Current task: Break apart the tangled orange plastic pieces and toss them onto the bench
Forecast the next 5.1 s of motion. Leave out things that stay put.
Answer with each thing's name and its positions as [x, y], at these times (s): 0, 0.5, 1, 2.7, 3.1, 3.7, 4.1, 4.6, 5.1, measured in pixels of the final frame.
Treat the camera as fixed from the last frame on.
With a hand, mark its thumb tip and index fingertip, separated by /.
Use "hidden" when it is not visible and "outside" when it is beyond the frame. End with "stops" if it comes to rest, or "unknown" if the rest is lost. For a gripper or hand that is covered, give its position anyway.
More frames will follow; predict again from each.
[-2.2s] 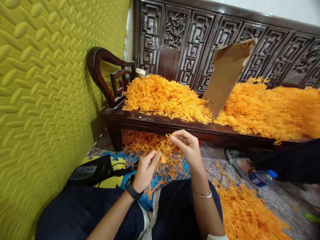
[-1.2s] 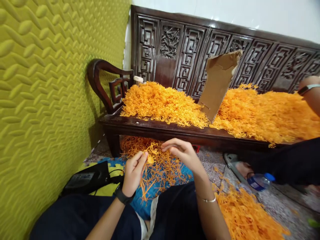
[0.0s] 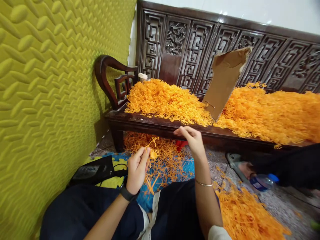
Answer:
orange plastic stem: [152, 155] [151, 150] [156, 151] [187, 194] [159, 167] hidden hidden hidden hidden
small orange plastic piece: hidden hidden [161, 153] [224, 143] [256, 106] hidden hidden hidden hidden
left hand: [149, 151]/[147, 164] [151, 153]/[154, 156] [156, 155]/[162, 152] [178, 196]/[189, 187] [158, 155]/[164, 152] [136, 140]/[148, 141] [131, 152]/[133, 152] [132, 155]/[133, 155] [135, 155]/[136, 155]
right hand: [181, 130]/[178, 132] [157, 150]/[159, 151] [166, 145]/[167, 149] [220, 145]/[225, 148] [247, 99]/[257, 92] [182, 144]/[179, 142] [198, 145]/[194, 144] [230, 161]/[231, 161] [230, 188]/[231, 188]

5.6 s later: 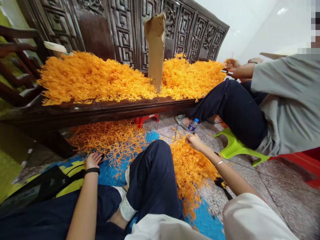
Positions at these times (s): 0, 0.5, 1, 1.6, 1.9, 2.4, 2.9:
large tangled orange plastic clump: [193, 165] [202, 154] [210, 143] [189, 155] [187, 157] [193, 167] [193, 167]
branched orange plastic sprig: hidden hidden hidden hidden [157, 129] [175, 127] [202, 108]
right hand: [186, 141]/[187, 141] [216, 109]/[214, 112] [247, 64]/[251, 68] [181, 105]/[179, 99] [163, 146]/[166, 126] [190, 100]/[195, 107] [216, 72]/[190, 93]

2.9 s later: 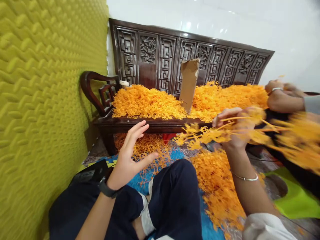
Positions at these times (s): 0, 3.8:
branched orange plastic sprig: [230, 133] [171, 171]
right hand: [241, 109]/[219, 120] [162, 158]/[148, 156]

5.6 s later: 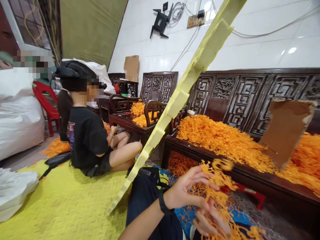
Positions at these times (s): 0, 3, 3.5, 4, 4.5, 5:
branched orange plastic sprig: [219, 197] [184, 206] [182, 206] [183, 208] [190, 187] [211, 206]
left hand: [211, 213]/[211, 171] [177, 210]/[184, 212] [184, 212]/[178, 216] [184, 202]/[187, 210] [191, 183]/[192, 188] [212, 207]/[215, 214]

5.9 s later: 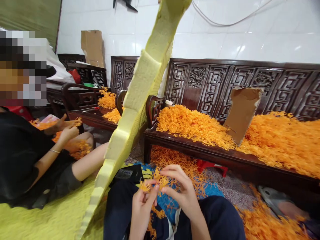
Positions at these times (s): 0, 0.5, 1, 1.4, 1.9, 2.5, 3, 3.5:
branched orange plastic sprig: [154, 187] [187, 213] [153, 204] [151, 183] [158, 198] [165, 213] [159, 205] [154, 198]
right hand: [162, 189]/[161, 177] [214, 186]/[209, 186] [212, 130]/[220, 125] [169, 175]/[163, 171] [162, 191]/[162, 186] [170, 199]/[169, 205] [218, 190]/[216, 191] [206, 136]/[221, 128]

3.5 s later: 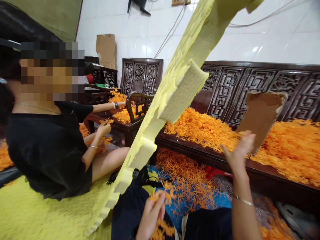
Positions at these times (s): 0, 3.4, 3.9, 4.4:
branched orange plastic sprig: [164, 203] hidden hidden [165, 178]
right hand: [219, 142]/[237, 135] [142, 187]/[143, 174] [192, 166]/[164, 147] [200, 170]/[176, 159]

